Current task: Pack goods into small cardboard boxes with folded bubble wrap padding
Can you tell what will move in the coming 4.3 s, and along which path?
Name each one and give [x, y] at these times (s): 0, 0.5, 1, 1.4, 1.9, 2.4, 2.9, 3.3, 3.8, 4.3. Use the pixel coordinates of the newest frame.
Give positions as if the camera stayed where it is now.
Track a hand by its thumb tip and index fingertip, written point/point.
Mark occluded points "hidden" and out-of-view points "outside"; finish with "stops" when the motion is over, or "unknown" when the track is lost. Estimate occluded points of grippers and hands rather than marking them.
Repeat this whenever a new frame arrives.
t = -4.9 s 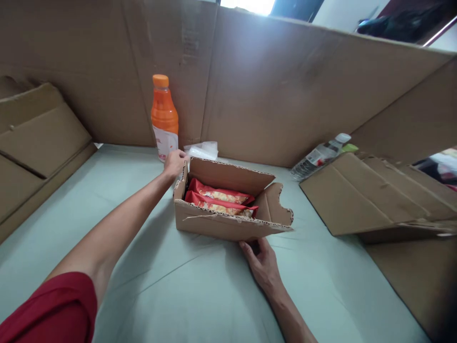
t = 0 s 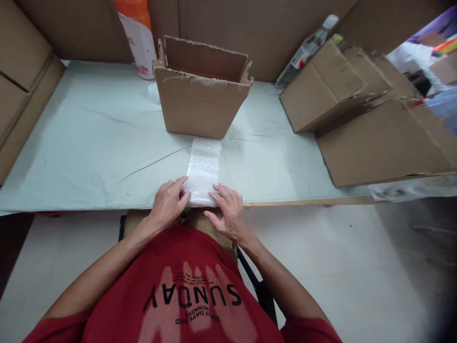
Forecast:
cardboard box with red snack packets: [201, 91] [201, 91] [201, 91] [201, 91] [201, 91] [201, 91] [209, 102] [202, 142] [196, 144] [203, 151]
bubble wrap strip: [203, 173] [196, 179] [196, 181] [196, 179] [193, 191] [209, 189] [260, 161] [235, 111] [197, 161] [209, 160]
left hand: [186, 192]/[188, 178] [184, 201]/[191, 190] [181, 203]/[192, 191] [185, 185]/[183, 171] [184, 190]/[176, 172] [189, 162]/[189, 146] [188, 102]/[195, 105] [170, 160]/[182, 155] [168, 161]/[178, 159] [161, 168]/[147, 147]
right hand: [206, 210]/[207, 194] [211, 200]/[206, 192] [203, 201]/[197, 196] [201, 196]/[198, 188] [203, 190]/[197, 191] [212, 187]/[211, 183] [269, 157]/[270, 149] [251, 104]/[250, 97] [210, 154]/[214, 161] [248, 169]/[251, 156]

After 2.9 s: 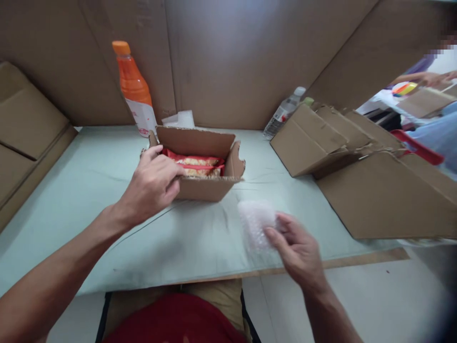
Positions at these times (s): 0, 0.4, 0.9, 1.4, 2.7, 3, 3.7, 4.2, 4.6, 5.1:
cardboard box with red snack packets: [198, 169] [192, 215] [185, 217] [195, 212] [108, 172] [66, 131] [58, 125] stops
bubble wrap strip: [257, 227] [220, 198] [189, 227] [202, 225] hidden hidden hidden hidden hidden hidden
cardboard box with white carton: [311, 141] [311, 141] [311, 141] [311, 141] [311, 141] [311, 141] [311, 141] [311, 141] [307, 142] [266, 178]
left hand: [176, 178]/[183, 179] [152, 250]/[164, 247] [149, 251]/[159, 252] [146, 244]/[134, 216] [103, 211]/[51, 192] [83, 159]/[23, 148] [98, 162]/[68, 153] [156, 223]/[154, 209] [166, 229]/[165, 213] [165, 228]/[161, 209]
right hand: [265, 228]/[266, 216] [233, 203]/[232, 193] [202, 222]/[206, 229] [245, 241]/[247, 222] [153, 180]/[159, 164] [154, 189]/[152, 176] [154, 188]/[150, 178] [205, 175]/[203, 168] [321, 125]/[332, 133] [280, 179]/[281, 184]

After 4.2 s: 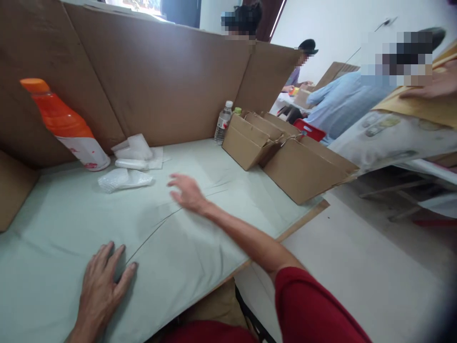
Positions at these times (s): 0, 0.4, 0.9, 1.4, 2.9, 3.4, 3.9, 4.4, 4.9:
cardboard box with white carton: [248, 143] [247, 140] [223, 179] [186, 227] [174, 204] [145, 203] [137, 180] [140, 178] [140, 178]
bubble wrap strip: [131, 164] [131, 164] [131, 164] [131, 164] [133, 148] [199, 195] [199, 195] [205, 206] [219, 222]
left hand: [131, 263]/[125, 247] [144, 264]/[138, 247] [142, 264]/[133, 245] [153, 270]/[140, 249] [131, 242]/[122, 229] [127, 239]/[119, 232] [128, 205]/[116, 198] [116, 268]/[109, 254] [118, 244]/[102, 223]
right hand: [172, 193]/[167, 187] [250, 128]/[259, 132] [230, 180]/[232, 183] [239, 239]/[232, 219] [154, 154]/[152, 153] [229, 198]/[225, 188] [177, 194]/[175, 181] [220, 222]/[218, 219] [223, 229]/[217, 219]

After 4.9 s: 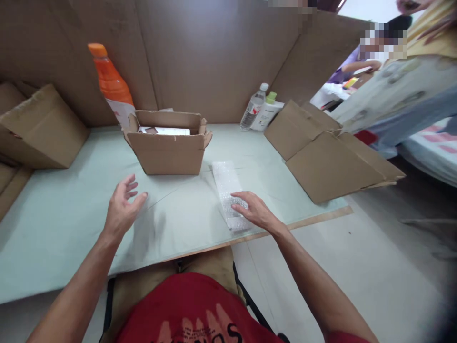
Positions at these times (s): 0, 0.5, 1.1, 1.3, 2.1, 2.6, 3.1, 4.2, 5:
cardboard box with white carton: [169, 146] [169, 140] [168, 143] [168, 143] [170, 141] [172, 137] stops
bubble wrap strip: [231, 195] [231, 198] [229, 194] [229, 202] [212, 226] [212, 232] [174, 220] [173, 229] [174, 218]
left hand: [147, 191]/[136, 174] [156, 167]/[143, 152] [189, 229]/[191, 219] [195, 237]/[199, 220] [183, 254]/[190, 256] [184, 266]/[190, 270] [171, 261]/[178, 250] [147, 219]/[150, 212] [169, 219]/[173, 210]
right hand: [232, 204]/[229, 195] [198, 157]/[195, 150] [237, 227]/[236, 221] [232, 230]/[229, 228] [188, 170]/[185, 160] [229, 190]/[229, 189] [199, 163]/[198, 160] [211, 263]/[198, 246] [195, 288]/[188, 279]

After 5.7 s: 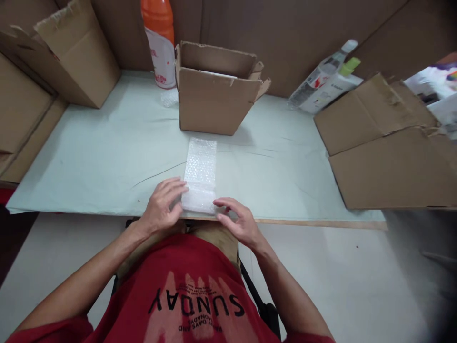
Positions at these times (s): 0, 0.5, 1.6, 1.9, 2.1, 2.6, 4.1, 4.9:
cardboard box with white carton: [216, 91] [216, 91] [216, 91] [216, 91] [216, 91] [216, 91] [206, 131] [217, 130]
bubble wrap strip: [200, 177] [203, 179] [200, 190] [195, 196] [196, 198] [236, 189] [241, 128] [246, 114]
left hand: [178, 201]/[190, 190] [188, 199]/[195, 193] [189, 196]/[189, 186] [190, 197]/[179, 179] [198, 198]/[188, 178] [206, 94]/[216, 66] [189, 162]/[203, 164] [195, 153]/[177, 125]
right hand: [216, 214]/[212, 202] [213, 208]/[207, 202] [205, 210]/[202, 198] [204, 202]/[200, 195] [206, 206]/[208, 187] [244, 189]/[240, 189] [230, 116]/[233, 119] [237, 151]/[243, 146]

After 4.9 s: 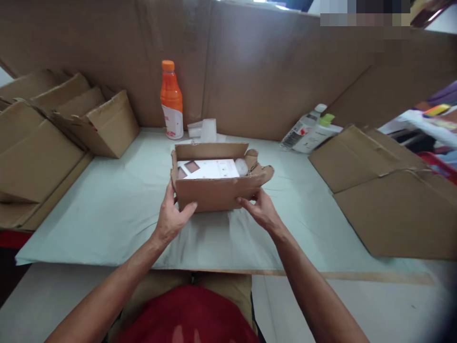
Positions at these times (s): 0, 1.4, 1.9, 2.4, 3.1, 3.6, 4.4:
cardboard box with white carton: [216, 179] [73, 167] stops
cardboard box with white carton: [396, 214] [396, 214] [396, 214] [396, 220] [221, 197] [234, 168] [237, 158]
left hand: [197, 203]/[181, 177] [95, 219]/[66, 208] [184, 231]/[182, 211] [184, 229]/[183, 212] [186, 234]/[178, 209] [202, 188]/[200, 167] [185, 168]/[190, 162]
right hand: [236, 198]/[242, 192] [145, 198]/[141, 193] [290, 198]/[291, 188] [408, 211]/[422, 216] [278, 207]/[282, 188] [245, 187]/[250, 183] [241, 185]/[245, 182]

